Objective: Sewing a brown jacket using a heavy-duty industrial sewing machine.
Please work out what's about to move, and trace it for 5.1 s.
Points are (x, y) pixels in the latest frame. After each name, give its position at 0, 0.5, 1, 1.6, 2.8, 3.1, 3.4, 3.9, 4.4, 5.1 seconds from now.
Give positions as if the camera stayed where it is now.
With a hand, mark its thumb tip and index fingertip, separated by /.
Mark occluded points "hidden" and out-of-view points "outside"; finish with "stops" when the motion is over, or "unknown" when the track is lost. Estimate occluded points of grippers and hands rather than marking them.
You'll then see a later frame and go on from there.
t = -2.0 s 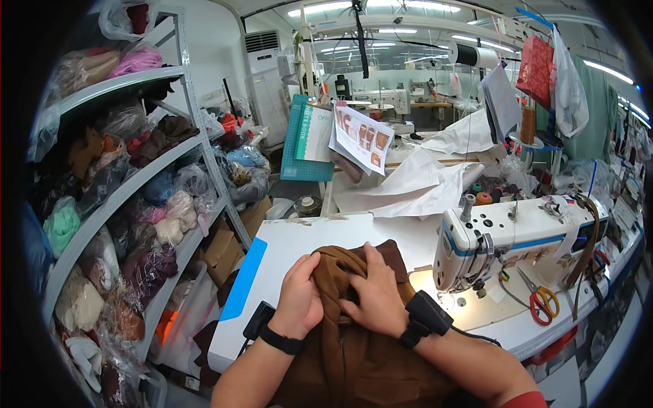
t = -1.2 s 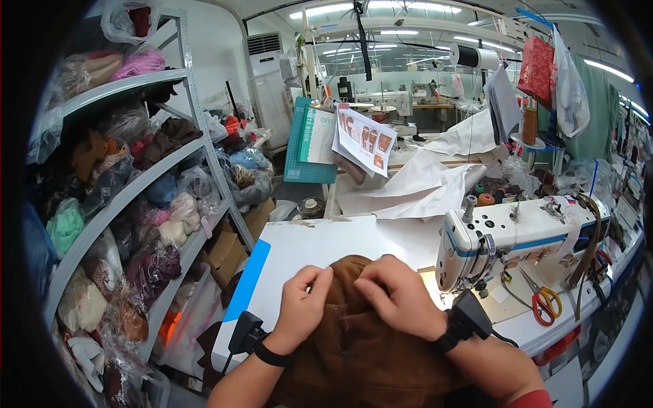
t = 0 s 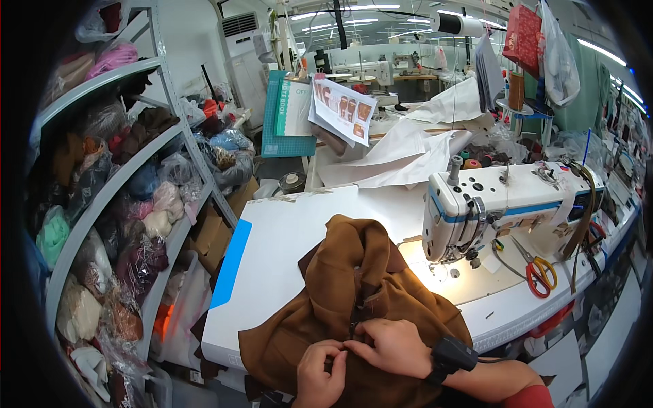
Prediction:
brown zippered jacket: (357, 306) (356, 306) (352, 311) (356, 321) (353, 321) (352, 317) (350, 314) (356, 322) stops
left hand: (351, 357)/(340, 352) (342, 351)/(336, 350) (354, 353)/(340, 348) (334, 356)/(317, 340) (354, 361)/(357, 345) (355, 362)/(357, 341) (350, 361)/(356, 342) (335, 301)/(336, 285) (343, 317)/(346, 302) unknown
right hand: (347, 345)/(361, 334) (348, 335)/(361, 331) (363, 340)/(369, 334) (356, 282)/(356, 273) (389, 349)/(372, 331) (386, 349)/(372, 329) (383, 338)/(373, 320) (371, 300)/(369, 290) (371, 311)/(364, 299) (371, 285)/(374, 282)

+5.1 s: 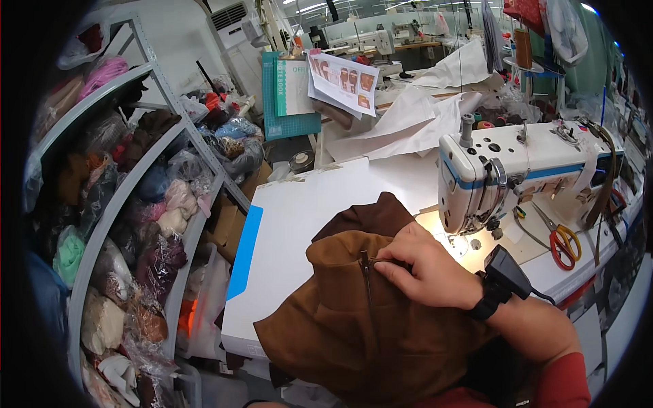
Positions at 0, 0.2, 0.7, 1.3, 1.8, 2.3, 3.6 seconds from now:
brown zippered jacket: (367, 311) (369, 316) (358, 311) (343, 287) (352, 289) stops
right hand: (381, 268)/(384, 265) (375, 263)/(378, 259) (397, 308)/(404, 270) (359, 301)/(348, 263) (345, 284)/(332, 253) (360, 258)/(353, 229) (390, 382)/(358, 355)

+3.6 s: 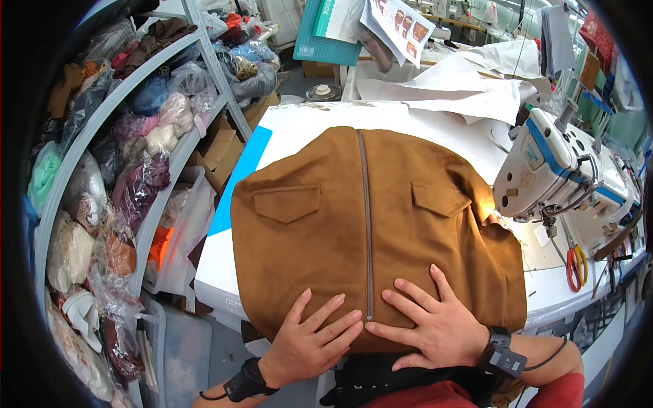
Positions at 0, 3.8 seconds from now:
brown zippered jacket: (375, 240) (402, 251)
left hand: (342, 345)/(359, 326) (318, 298)/(319, 297)

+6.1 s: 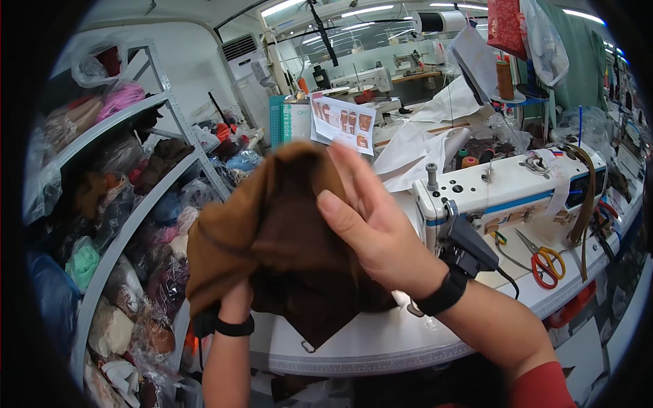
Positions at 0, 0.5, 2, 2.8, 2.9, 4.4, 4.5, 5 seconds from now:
brown zippered jacket: (286, 245) (255, 236) (315, 289) (332, 288) (349, 277) (326, 294) stops
left hand: (252, 249)/(237, 228) (226, 195)/(217, 170) (318, 350)/(317, 351) (336, 332)/(345, 333) (337, 332)/(350, 337) (340, 354)/(337, 349) (347, 356)/(345, 349) (338, 354)/(341, 344)
right hand: (325, 217)/(336, 165) (297, 301)/(287, 271) (379, 323)/(367, 297) (351, 342)/(342, 315) (348, 343)/(340, 315) (342, 317)/(341, 308) (346, 336)/(339, 323) (345, 352)/(331, 333)

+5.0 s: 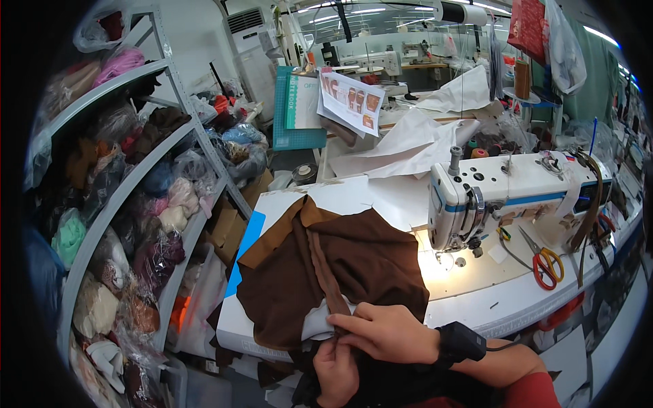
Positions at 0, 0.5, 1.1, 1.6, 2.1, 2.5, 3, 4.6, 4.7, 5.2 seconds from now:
brown zippered jacket: (329, 277) (329, 277) (325, 280) (336, 280) (323, 283) (319, 281) (275, 287) (317, 288) (322, 284) (325, 288)
left hand: (337, 340)/(341, 330) (330, 328)/(337, 323) (327, 285)/(333, 282) (357, 366)/(358, 337) (244, 319)/(238, 312) (236, 310)/(232, 304) (135, 235)/(149, 233) (272, 290)/(256, 270) (282, 307)/(262, 290) (287, 327)/(278, 303)
right hand: (348, 340)/(336, 319) (343, 347)/(320, 331) (338, 365)/(323, 352) (371, 253)/(365, 241) (367, 226)/(369, 201) (335, 299)/(324, 291) (350, 265)/(353, 250) (353, 303)/(348, 269) (364, 352)/(353, 321) (423, 317)/(424, 314)

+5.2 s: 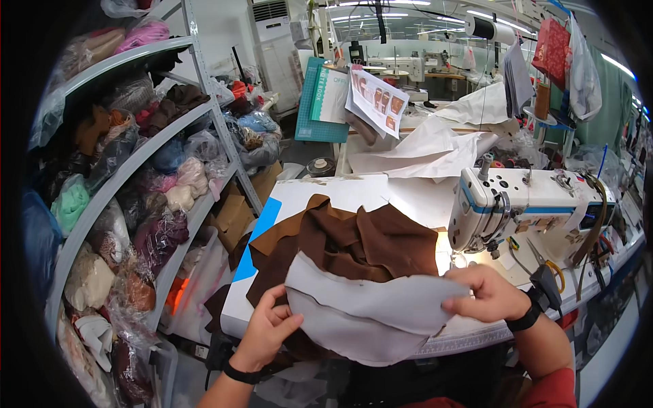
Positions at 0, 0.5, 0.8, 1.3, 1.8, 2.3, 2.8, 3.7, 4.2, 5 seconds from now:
brown zippered jacket: (347, 277) (343, 276) (347, 281) (337, 274) (332, 277) (321, 282) (289, 261) (361, 280) (378, 284) (345, 254)
left hand: (301, 315)/(292, 290) (384, 354)/(384, 343) (304, 317)/(293, 307) (245, 264)/(239, 258) (303, 330)/(299, 319) (221, 318)/(228, 323) (203, 139)/(204, 145) (376, 160)/(377, 154) (372, 241)/(370, 230) (239, 114)/(246, 118)
right hand: (443, 309)/(443, 307) (378, 310)/(377, 264) (426, 263)/(415, 238) (381, 339)/(370, 306) (349, 247)/(354, 245) (367, 193)/(373, 187) (328, 227)/(324, 222) (371, 247)/(363, 241) (385, 281)/(366, 244) (413, 294)/(388, 315)

